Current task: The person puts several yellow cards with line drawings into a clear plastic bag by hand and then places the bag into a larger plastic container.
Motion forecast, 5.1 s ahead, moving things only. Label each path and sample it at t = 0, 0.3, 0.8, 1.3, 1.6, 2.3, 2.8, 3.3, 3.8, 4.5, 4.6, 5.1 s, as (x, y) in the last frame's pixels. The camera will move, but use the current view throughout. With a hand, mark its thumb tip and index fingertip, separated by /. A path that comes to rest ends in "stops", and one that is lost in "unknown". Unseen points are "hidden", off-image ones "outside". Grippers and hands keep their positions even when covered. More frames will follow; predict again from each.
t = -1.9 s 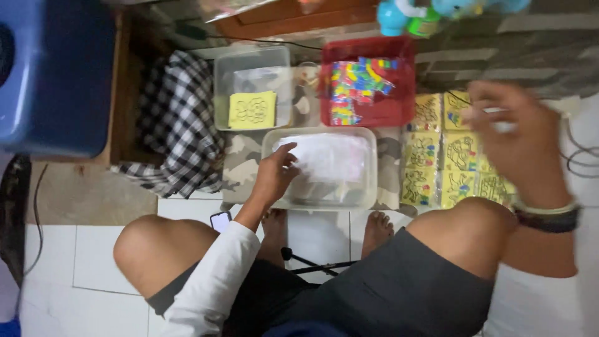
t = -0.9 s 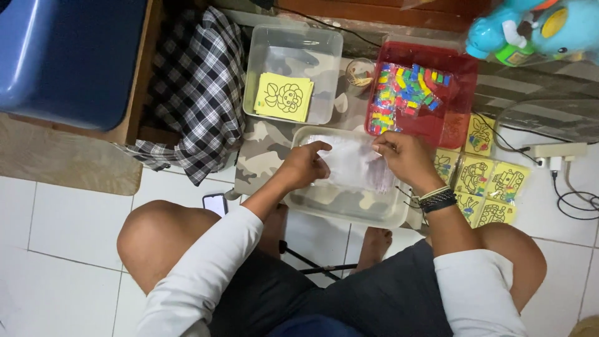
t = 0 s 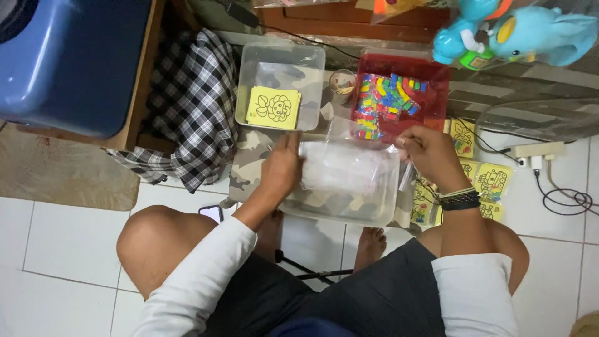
small clear plastic bag: (365, 154) (349, 176) (357, 163) (352, 162) (351, 164) (275, 88) (267, 85) (267, 77) (272, 76) (272, 71) stops
left hand: (302, 160)/(297, 133) (339, 185)/(344, 149) (343, 171)/(345, 167) (343, 162)/(343, 154) (339, 165)/(343, 159) (243, 104)/(242, 94) (237, 102)/(236, 90) (236, 98)/(234, 85) (240, 99)/(239, 86) (237, 101)/(234, 92) stops
right hand: (403, 144)/(397, 143) (360, 167)/(355, 170) (372, 155)/(372, 133) (358, 165)/(356, 149) (355, 156)/(353, 151) (291, 106)/(294, 90) (286, 111)/(301, 94) (299, 108)/(305, 95) (293, 113)/(301, 103) (304, 121)/(303, 112) (306, 121)/(304, 112) (309, 123)/(305, 111)

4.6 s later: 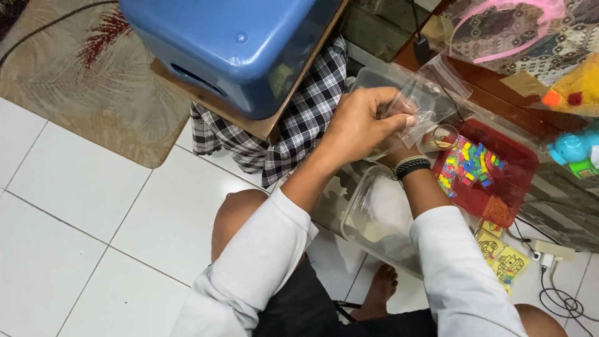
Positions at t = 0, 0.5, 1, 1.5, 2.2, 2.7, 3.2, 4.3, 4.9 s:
yellow card with flower drawing: hidden hidden (380, 142) (471, 165) (544, 174) (510, 183) (506, 194) (458, 198) (457, 203)
small clear plastic bag: (423, 103) (423, 100) (424, 93) (430, 123) (455, 190) (447, 193) (439, 200) (442, 192) (445, 192)
left hand: (408, 124)/(410, 114) (405, 122)/(408, 112) (406, 112)/(408, 104) (415, 129)/(417, 121) (447, 184)/(450, 179) (443, 185)/(446, 181) (436, 193)/(434, 190) (438, 189)/(440, 182) (423, 193)/(430, 184)
right hand: (379, 148)/(379, 139) (385, 152)/(383, 139) (390, 149)/(398, 139) (495, 174)/(504, 167) (548, 185)/(552, 193) (520, 186)/(527, 188) (516, 193)/(516, 189) (467, 196)/(469, 189) (473, 189)/(477, 187)

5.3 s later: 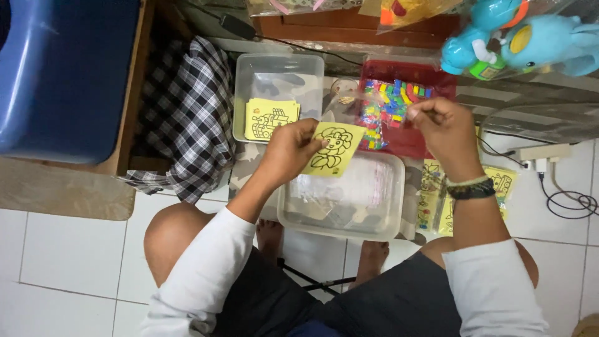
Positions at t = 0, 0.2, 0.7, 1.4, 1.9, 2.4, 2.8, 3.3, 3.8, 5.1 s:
yellow card with flower drawing: (332, 149) (324, 144) (309, 142) (335, 151) (341, 157) (337, 157) (284, 137) (266, 141) (256, 141) (299, 142)
small clear plastic bag: (339, 138) (330, 133) (314, 131) (340, 140) (347, 148) (342, 146) (290, 125) (269, 127) (258, 126) (305, 130)
multicolored paint strip: hidden hidden (371, 128) (406, 115) (365, 136) (338, 171) (290, 151) (267, 156) (256, 157) (299, 158)
left hand: (323, 147)/(325, 138) (316, 142)/(315, 134) (302, 144)/(300, 136) (324, 151)/(320, 145) (329, 159)/(329, 149) (324, 158)/(327, 147) (274, 137)/(268, 133) (254, 143)/(250, 137) (246, 142)/(241, 136) (289, 142)/(286, 138)
right hand: (411, 113)/(408, 109) (398, 123)/(399, 115) (364, 134)/(373, 126) (415, 119)/(430, 111) (369, 132)/(376, 128) (357, 139)/(361, 126) (366, 108)/(365, 99) (360, 97)/(367, 100) (376, 103)/(376, 91) (393, 109)/(392, 107)

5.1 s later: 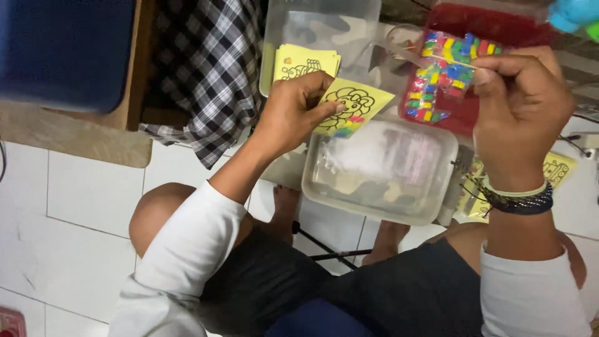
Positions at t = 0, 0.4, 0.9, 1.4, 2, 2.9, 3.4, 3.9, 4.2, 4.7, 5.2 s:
yellow card with flower drawing: (350, 108) (370, 120) (383, 137) (387, 147) (346, 100) (408, 99) (436, 110) (459, 103) (481, 98) (453, 88) (450, 93)
small clear plastic bag: (359, 93) (381, 108) (389, 130) (393, 136) (356, 87) (418, 80) (447, 84) (477, 71) (503, 60) (466, 62) (452, 87)
multicolored paint strip: (348, 127) (365, 136) (375, 153) (382, 167) (343, 122) (407, 124) (452, 143) (478, 130) (494, 127) (461, 116) (458, 119)
thin wooden stick: (453, 63) (423, 97) (402, 129) (399, 128) hidden hidden hidden hidden hidden hidden hidden
left hand: (338, 107)/(334, 102) (358, 120)/(357, 111) (370, 138)/(371, 129) (375, 144)/(379, 134) (333, 96)/(330, 94) (386, 98)/(393, 81) (422, 63)/(423, 60) (447, 39)/(458, 14) (462, 68)/outside (432, 68)/(463, 20) (443, 74)/(468, 42)
right hand: (480, 72)/(480, 68) (456, 97)/(449, 95) (410, 129)/(419, 123) (416, 117)/(418, 116) (483, 35)/(486, 35) (484, 44)/(476, 51) (525, 38)/(520, 48) (528, 41)/(514, 62) (576, 13)/(539, 34) (555, 47)/outside (500, 77)/(505, 53)

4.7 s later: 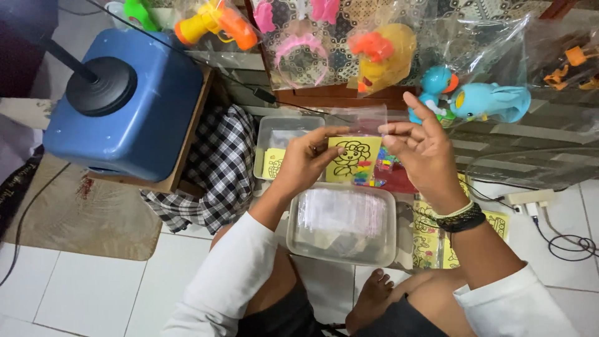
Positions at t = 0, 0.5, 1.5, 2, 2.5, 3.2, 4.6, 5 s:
yellow card with flower drawing: (354, 159) (356, 162) (372, 160) (584, 195) (528, 271) (505, 240) (486, 239) (486, 239)
small clear plastic bag: (356, 147) (356, 160) (373, 160) (583, 194) (528, 270) (506, 240) (486, 239) (486, 239)
multicolored paint strip: (361, 172) (364, 176) (387, 177) (585, 214) (537, 284) hidden (492, 255) (492, 255)
small clear plastic bag: hidden hidden hidden (339, 226) (339, 226) (339, 226) (356, 206) (368, 218)
left hand: (343, 151)/(349, 130) (349, 153)/(356, 139) (351, 140)/(350, 145) (333, 221)/(341, 204) (319, 231)/(327, 216) (321, 234)/(327, 214) (346, 229)/(334, 178) (352, 228)/(355, 217)
right hand: (386, 138)/(405, 96) (380, 154)/(379, 144) (389, 149)/(396, 141) (581, 197)/(594, 203) (529, 274)/(533, 270) (509, 248)/(525, 242) (357, 211)/(355, 213) (363, 205)/(361, 206)

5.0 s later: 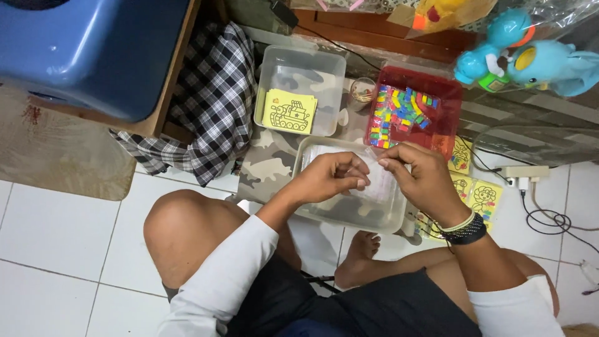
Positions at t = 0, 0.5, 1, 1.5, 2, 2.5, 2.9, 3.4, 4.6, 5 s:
small clear plastic bag: (373, 173) (365, 165) (345, 141) (296, 91) (300, 83) (302, 87) (343, 115) (368, 131) (375, 135) (377, 129)
yellow card with tank drawing: (289, 112) (289, 112) (289, 112) (289, 112) (293, 129) (324, 111) (425, 43) (461, 48) (412, 102) (377, 128)
left hand: (362, 186)/(367, 174) (355, 172)/(355, 160) (332, 144)/(330, 130) (268, 103)/(260, 90) (264, 102)/(258, 83) (266, 106)/(262, 93) (323, 122)/(322, 110) (364, 135)/(366, 121) (364, 134)/(372, 118) (365, 135)/(369, 127)
right hand: (383, 162)/(380, 163) (368, 179)/(368, 156) (384, 138)/(383, 122) (317, 132)/(319, 110) (310, 114)/(328, 101) (370, 118)/(368, 109) (437, 101)/(554, 4) (447, 94)/(519, 31) (452, 99)/(463, 64) (419, 113)/(413, 109)

